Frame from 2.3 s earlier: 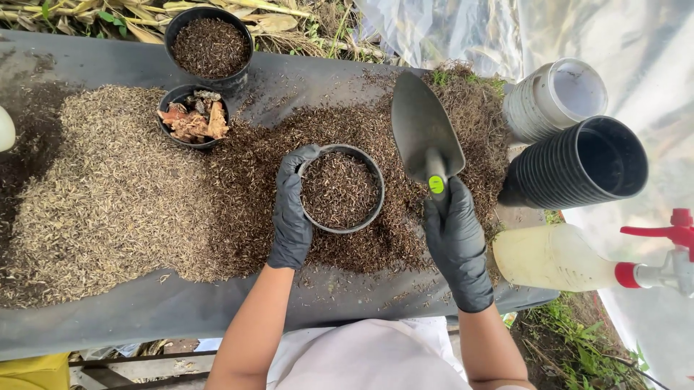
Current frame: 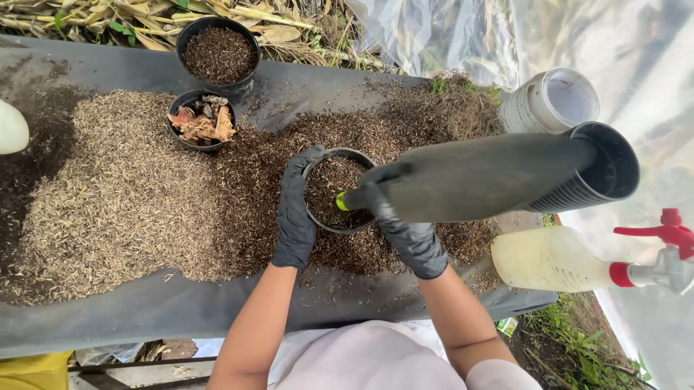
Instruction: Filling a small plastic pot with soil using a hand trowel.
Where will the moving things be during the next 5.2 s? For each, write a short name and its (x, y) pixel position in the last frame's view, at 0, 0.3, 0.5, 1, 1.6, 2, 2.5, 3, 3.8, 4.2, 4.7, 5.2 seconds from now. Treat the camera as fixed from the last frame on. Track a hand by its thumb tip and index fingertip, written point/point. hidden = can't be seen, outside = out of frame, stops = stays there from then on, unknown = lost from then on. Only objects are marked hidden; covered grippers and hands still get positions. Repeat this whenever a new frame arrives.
dark hand trowel with green accents: (450, 182) (532, 220) (479, 203) (438, 281) (425, 228) (399, 194) (405, 182) (387, 179) (414, 169) (498, 156) (420, 103) (344, 89)
left hand: (298, 174)/(319, 153) (305, 179)/(319, 155) (315, 177)/(322, 156) (301, 173)/(319, 155) (301, 175)/(319, 155) (303, 181)/(323, 163) (317, 182)/(327, 166) (317, 181)/(328, 163) (310, 182)/(322, 158) (313, 181)/(326, 159) (321, 176)/(324, 157) (318, 175)/(327, 161)
right hand: (373, 174)/(372, 171) (475, 199)/(476, 188) (466, 251)/(481, 230) (457, 309)/(455, 292) (455, 270)/(460, 239) (423, 236)/(431, 210) (428, 224)/(437, 202) (410, 207)/(420, 192) (426, 195)/(440, 187) (439, 162)/(445, 148) (377, 125)/(375, 141) (329, 126)/(337, 124)

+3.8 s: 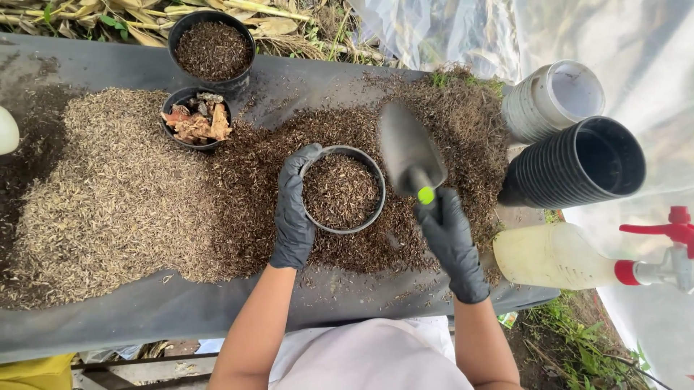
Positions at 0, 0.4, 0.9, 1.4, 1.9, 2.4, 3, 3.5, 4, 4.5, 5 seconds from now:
dark hand trowel with green accents: (415, 165) (502, 151) (421, 97) (341, 84) (451, 262) (428, 232) (416, 200) (391, 184) (445, 148) (467, 151) (462, 131)
left hand: (309, 180)/(320, 154) (311, 180)/(324, 157) (319, 174)/(322, 155) (316, 173)/(325, 159) (299, 174)/(315, 155) (298, 174)/(315, 153) (298, 173)/(317, 153) (311, 171)/(318, 152) (315, 174)/(321, 154) (317, 168)/(318, 150) (294, 175)/(314, 153)
right hand: (427, 191)/(441, 183) (441, 157)/(446, 142) (376, 121)/(375, 137) (327, 123)/(335, 121) (479, 298)/(464, 271) (445, 268)/(438, 240) (441, 249)/(450, 221) (418, 219)/(426, 209) (437, 201)/(453, 191) (456, 185)/(455, 173) (418, 165)/(436, 133)

